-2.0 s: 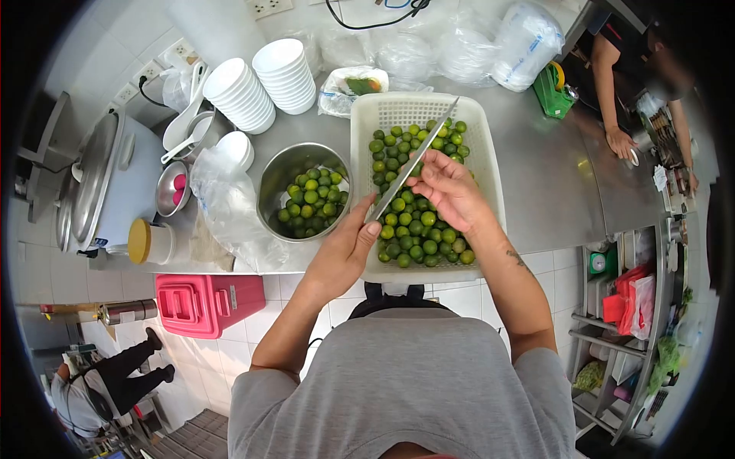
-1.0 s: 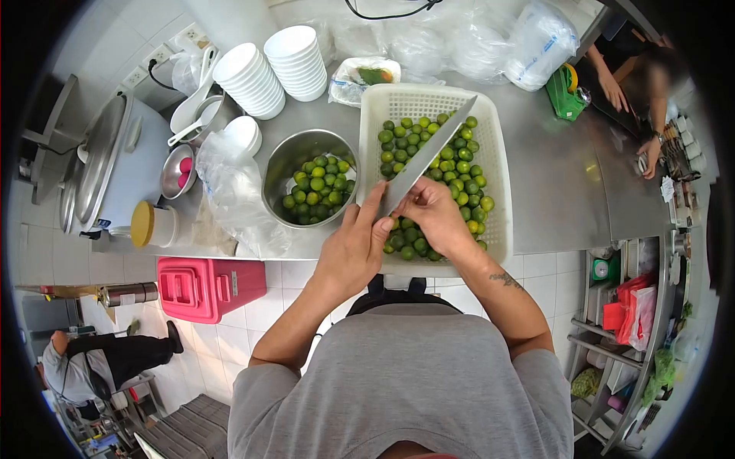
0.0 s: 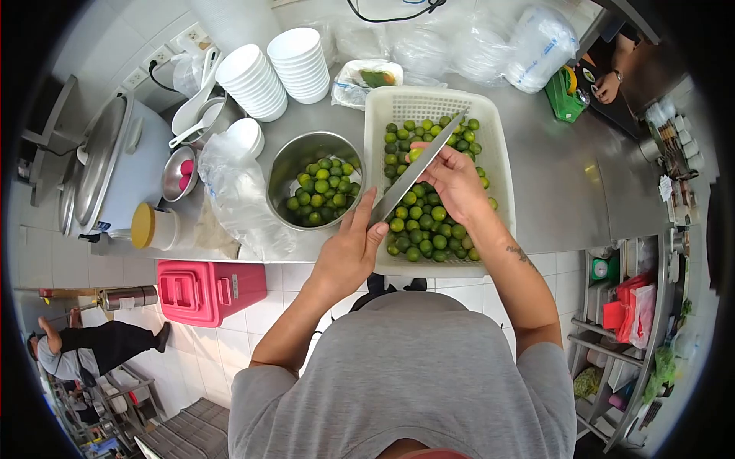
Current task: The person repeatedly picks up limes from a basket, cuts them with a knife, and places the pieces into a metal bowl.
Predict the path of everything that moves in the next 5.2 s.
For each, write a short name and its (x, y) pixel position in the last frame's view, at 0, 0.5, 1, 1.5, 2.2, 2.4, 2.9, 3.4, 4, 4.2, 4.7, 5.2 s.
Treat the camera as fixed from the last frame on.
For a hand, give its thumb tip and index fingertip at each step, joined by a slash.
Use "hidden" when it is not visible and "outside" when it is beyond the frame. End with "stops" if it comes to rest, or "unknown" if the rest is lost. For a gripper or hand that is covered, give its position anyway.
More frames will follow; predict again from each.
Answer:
long steel kitchen knife: (410, 176) (412, 184) (404, 154) (354, 152) (412, 192) (410, 182) (402, 155) (345, 156) (428, 190) (427, 178) (393, 157) (383, 175)
small green lime: (416, 155) (405, 175) (373, 186) (328, 187) hidden hidden hidden hidden hidden hidden hidden hidden
small yellowish lime: hidden hidden hidden (409, 200) (413, 174) (394, 185) (374, 190) (326, 172) (336, 160) stops
small green lime: hidden hidden hidden hidden hidden hidden hidden (399, 220) (427, 175) (406, 185) (358, 204) hidden
left hand: (383, 223)/(369, 190) (379, 234)/(371, 199) (379, 203)/(368, 178) (335, 205)/(325, 185) (380, 246)/(373, 219) (379, 239)/(370, 208) (380, 206)/(370, 184) (337, 197)/(322, 170) (396, 238)/(391, 202) (396, 232)/(385, 192) (362, 211)/(351, 194) (365, 219)/(355, 186)
right hand: (424, 155)/(412, 147) (413, 177)/(404, 164) (385, 189)/(373, 182) (411, 202)/(403, 191) (422, 178)/(410, 165) (401, 188)/(390, 175) (383, 199)/(377, 190) (403, 225)/(403, 211) (431, 179)/(423, 165) (411, 189)/(402, 177) (392, 208)/(389, 195) (450, 184)/(437, 166)

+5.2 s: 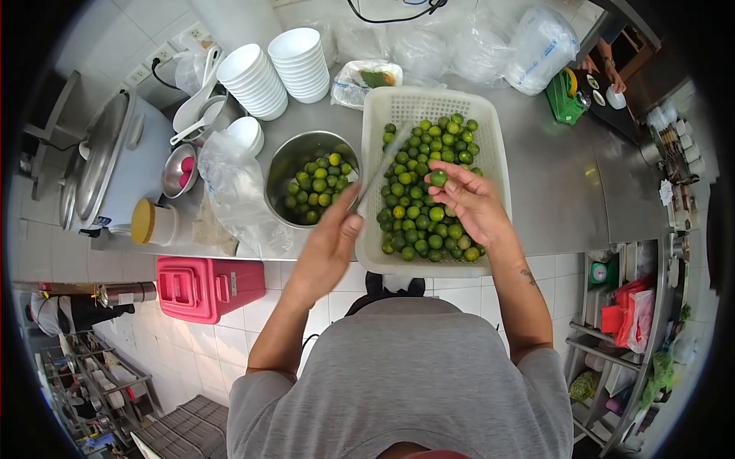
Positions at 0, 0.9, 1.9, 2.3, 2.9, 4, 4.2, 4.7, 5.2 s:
long steel kitchen knife: (378, 173) (420, 190) (383, 152) (404, 176) (411, 174) (385, 175) (404, 192) (420, 185) (414, 169)
small green lime: (438, 178) (394, 207) hidden hidden hidden hidden hidden hidden hidden
small green lime: hidden hidden (437, 166) (427, 153) (390, 189) hidden hidden hidden hidden
small green lime: hidden hidden hidden hidden hidden (436, 209) (419, 190) (400, 188) (384, 193)
left hand: (359, 216)/(350, 184) (388, 238)/(383, 204) (355, 210)/(344, 184) (374, 228)/(364, 196) (380, 231)/(372, 196) (357, 231)/(346, 199) (373, 241)/(361, 208) (385, 239)/(378, 204) (388, 214)/(376, 191)
right hand: (446, 183)/(433, 165) (396, 219)/(385, 205) (442, 171)/(437, 162) (434, 153)/(421, 145) (399, 193)/(390, 186) (440, 217)/(429, 200) (425, 191)/(417, 176) (410, 194)/(402, 181) (393, 202)/(386, 192)

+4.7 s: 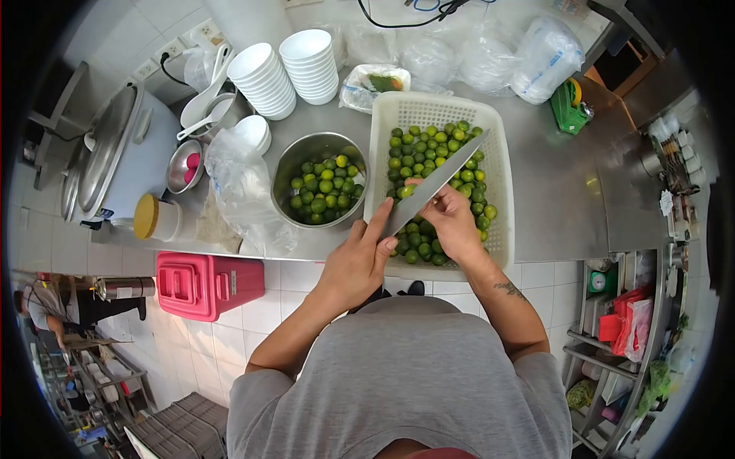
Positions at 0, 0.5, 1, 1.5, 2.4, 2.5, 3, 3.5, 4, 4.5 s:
long steel kitchen knife: (427, 189) (421, 173) (344, 151) (396, 172) (411, 198) (411, 198) (418, 179) (339, 142) (414, 187) (421, 175)
small green lime: (407, 192) (391, 196) (319, 187) hidden hidden hidden hidden hidden hidden hidden
small green lime: hidden hidden (404, 242) (411, 185) (414, 182) (408, 187) (384, 204) (311, 190) hidden hidden
small green lime: hidden hidden hidden hidden hidden hidden hidden (411, 238) (415, 185) (399, 190)
left hand: (392, 240)/(386, 206) (395, 216)/(384, 193) (334, 185)/(325, 186) (367, 225)/(363, 202) (379, 250)/(371, 215) (379, 248)/(373, 213) (387, 225)/(379, 196) (325, 189)/(317, 187) (380, 237)/(374, 207) (391, 228)/(382, 190)
right hand: (416, 198)/(409, 184) (400, 205)/(393, 195) (403, 248)/(401, 235) (422, 185)/(408, 175) (421, 189)/(414, 170) (417, 195)/(407, 175) (394, 211)/(382, 196) (412, 243)/(405, 229) (424, 185)/(415, 172) (402, 197)/(398, 182)

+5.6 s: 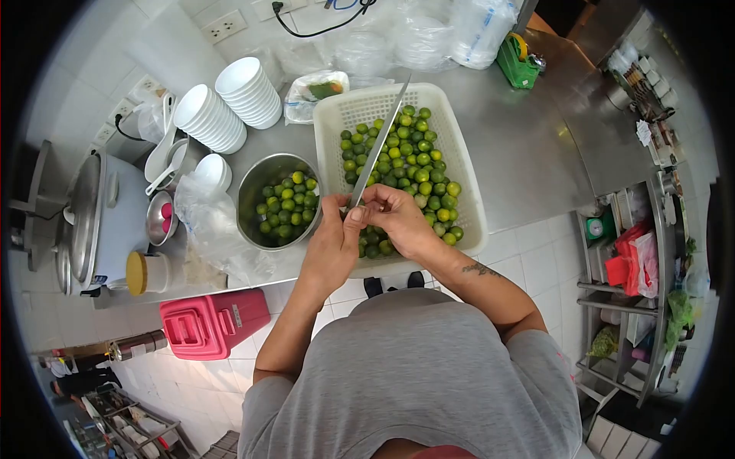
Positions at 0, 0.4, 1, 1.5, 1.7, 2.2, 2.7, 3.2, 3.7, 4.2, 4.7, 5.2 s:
long steel kitchen knife: (374, 155) (361, 159) (283, 160) (339, 182) (330, 178) (318, 180) (314, 150) (267, 169) (332, 179) (355, 193) (325, 175) (278, 168)
small green lime: hidden hidden (416, 172) (341, 160) (331, 167) (316, 180) (302, 200) (260, 217) hidden hidden hidden hidden
small green lime: hidden hidden hidden hidden hidden hidden hidden (351, 217) (360, 183) (349, 187) (310, 227) hidden
left hand: (355, 207)/(343, 201) (343, 213)/(331, 208) (278, 214)/(272, 198) (324, 239)/(313, 212) (314, 238)/(302, 212) (307, 241)/(294, 211) (302, 206)/(299, 197) (266, 208)/(263, 209) (316, 240)/(315, 220) (339, 249)/(325, 218) (316, 232)/(306, 221) (276, 222)/(274, 213)
right hand: (355, 209)/(352, 203) (344, 215)/(341, 208) (417, 177)/(413, 167) (348, 160)/(338, 150) (337, 171)/(329, 161) (323, 179)/(316, 173) (310, 198)/(307, 191) (352, 223)/(349, 214) (366, 176)/(355, 169) (358, 184)/(345, 177) (323, 228)/(311, 221) (367, 181)/(366, 174)

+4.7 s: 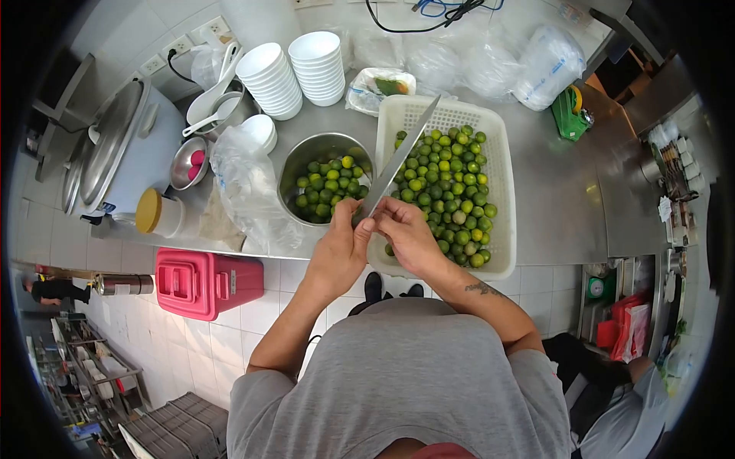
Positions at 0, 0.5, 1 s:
long steel kitchen knife: (392, 168) (346, 146) (410, 191)
small green lime: hidden (414, 180) (430, 171)
left hand: (369, 219)/(358, 206) (331, 198)/(326, 189) (382, 235)/(375, 213)
right hand: (373, 217)/(361, 207) (416, 185)/(415, 178) (435, 176)/(426, 159)

